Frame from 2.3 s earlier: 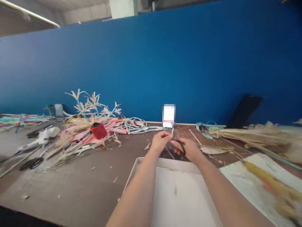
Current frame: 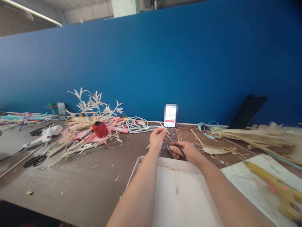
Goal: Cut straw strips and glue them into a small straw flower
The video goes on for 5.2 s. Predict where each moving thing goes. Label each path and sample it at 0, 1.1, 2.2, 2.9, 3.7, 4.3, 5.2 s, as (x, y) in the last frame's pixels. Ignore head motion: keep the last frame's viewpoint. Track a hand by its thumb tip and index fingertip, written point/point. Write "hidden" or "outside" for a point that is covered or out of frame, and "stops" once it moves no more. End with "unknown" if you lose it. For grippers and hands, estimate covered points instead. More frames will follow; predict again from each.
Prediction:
black-handled scissors: (176, 147) (177, 147) (183, 142) (188, 139) (188, 138) (187, 138) (176, 147)
short pale straw strip: (165, 129) (165, 128) (167, 133) (170, 154) hidden hidden hidden
short pale straw strip: (171, 153) (171, 153) (171, 153) (171, 153) (167, 142) (165, 135) (163, 131)
left hand: (167, 130)/(165, 130) (166, 130)/(166, 130) (166, 131)/(165, 130) (169, 162)/(168, 161) (177, 155)/(179, 157) (167, 133)/(165, 133) (160, 129)/(158, 130)
right hand: (170, 146)/(169, 145) (170, 147)/(169, 146) (176, 139)/(175, 138) (184, 135)/(181, 134) (182, 135)/(182, 134) (182, 135)/(180, 134) (170, 147)/(168, 146)

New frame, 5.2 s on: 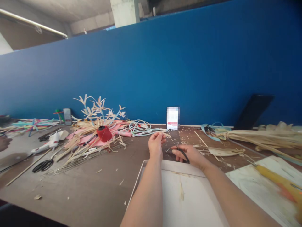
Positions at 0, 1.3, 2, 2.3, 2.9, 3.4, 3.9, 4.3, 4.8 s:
black-handled scissors: (179, 150) (180, 149) (179, 150) (179, 150) (179, 149) (179, 149) (180, 149) (180, 149) (184, 143)
short pale straw strip: (166, 134) (167, 135) (167, 135) (167, 135) (171, 140) (170, 140) (170, 141) (170, 141) (171, 137)
left hand: (163, 132)/(161, 133) (163, 132)/(162, 133) (163, 133)/(162, 134) (163, 132)/(162, 134) (170, 136)/(170, 138) stops
right hand: (173, 150)/(171, 150) (173, 151)/(171, 149) (173, 150)/(171, 150) (172, 151)/(171, 150) (173, 151)/(172, 150) (174, 152)/(172, 150) (174, 151)/(173, 151) (174, 151)/(173, 151) (178, 143)/(177, 141)

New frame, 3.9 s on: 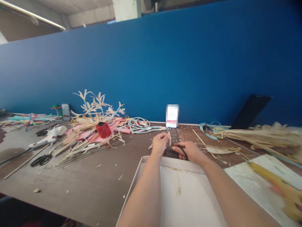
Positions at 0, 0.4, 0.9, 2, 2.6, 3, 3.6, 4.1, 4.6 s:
black-handled scissors: (178, 146) (178, 146) (182, 140) (176, 146) (176, 146) (180, 144) (181, 143) (177, 146) (177, 146)
right hand: (173, 148)/(171, 148) (173, 148)/(171, 148) (176, 140)/(176, 139) (173, 148)/(171, 148) (172, 148)/(171, 149) (174, 143)/(174, 143) (175, 143)/(174, 142) (173, 148)/(171, 148) (172, 148)/(170, 148)

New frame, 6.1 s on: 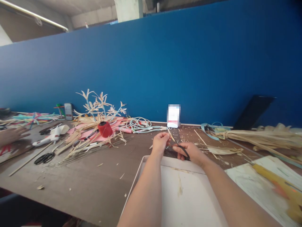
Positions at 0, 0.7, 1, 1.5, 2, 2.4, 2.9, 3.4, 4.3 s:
black-handled scissors: (178, 146) (177, 147) (177, 147) (189, 137) (185, 138) (186, 138) (188, 138) (189, 138) (186, 138)
short pale straw strip: (171, 136) (170, 135) (170, 135) (173, 136) (176, 137) stops
left hand: (170, 134)/(170, 135) (169, 133)/(169, 135) (169, 133)/(169, 134) (173, 135)/(171, 135) (176, 137)/(175, 138) (177, 138)/(178, 137) (180, 140)/(180, 141) (177, 138)/(175, 139) (179, 140)/(181, 139)
right hand: (174, 148)/(172, 149) (172, 149)/(171, 149) (172, 149)/(171, 149) (182, 137)/(180, 134) (179, 141)/(177, 135) (180, 141)/(177, 135) (182, 141)/(177, 134) (182, 140)/(178, 134) (181, 142)/(176, 136)

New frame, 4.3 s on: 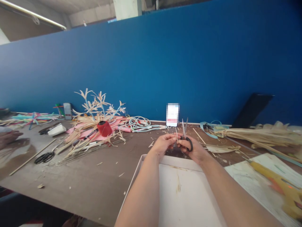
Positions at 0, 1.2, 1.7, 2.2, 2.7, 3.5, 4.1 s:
black-handled scissors: (184, 137) (176, 144) (175, 144) (175, 144) (187, 135) stops
short pale straw strip: (176, 135) (168, 131) (168, 131) (168, 131) (172, 133) (182, 139) (176, 136)
left hand: (178, 138)/(180, 138) (170, 133)/(169, 134) (170, 133)/(170, 135) (170, 133)/(169, 135) (173, 135)/(172, 136) (183, 146)/(181, 144) (173, 135)/(172, 136)
right hand: (179, 140)/(175, 134) (171, 147)/(169, 145) (171, 146)/(169, 145) (170, 146)/(169, 146) (180, 136)/(179, 132) (182, 136)/(182, 128) (181, 138)/(181, 130)

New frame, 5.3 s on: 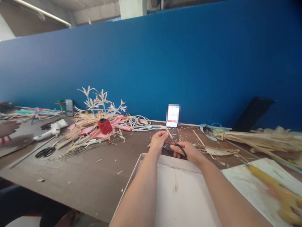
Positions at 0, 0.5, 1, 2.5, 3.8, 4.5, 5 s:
black-handled scissors: (176, 145) (176, 145) (175, 146) (188, 139) (200, 137) (189, 135) (185, 137)
short pale straw strip: (170, 134) (170, 135) (170, 135) (175, 155) hidden hidden hidden
short pale straw strip: (150, 144) (150, 144) (150, 144) hidden hidden (173, 139) (175, 143)
left hand: (169, 133)/(169, 135) (171, 134)/(170, 138) (172, 135)/(171, 138) (173, 157)/(172, 157) unknown
right hand: (172, 148)/(169, 146) (172, 148)/(170, 146) (171, 148)/(169, 147) (184, 136)/(182, 135) (197, 132)/(193, 132) (183, 135)/(181, 132) (179, 139)/(177, 132)

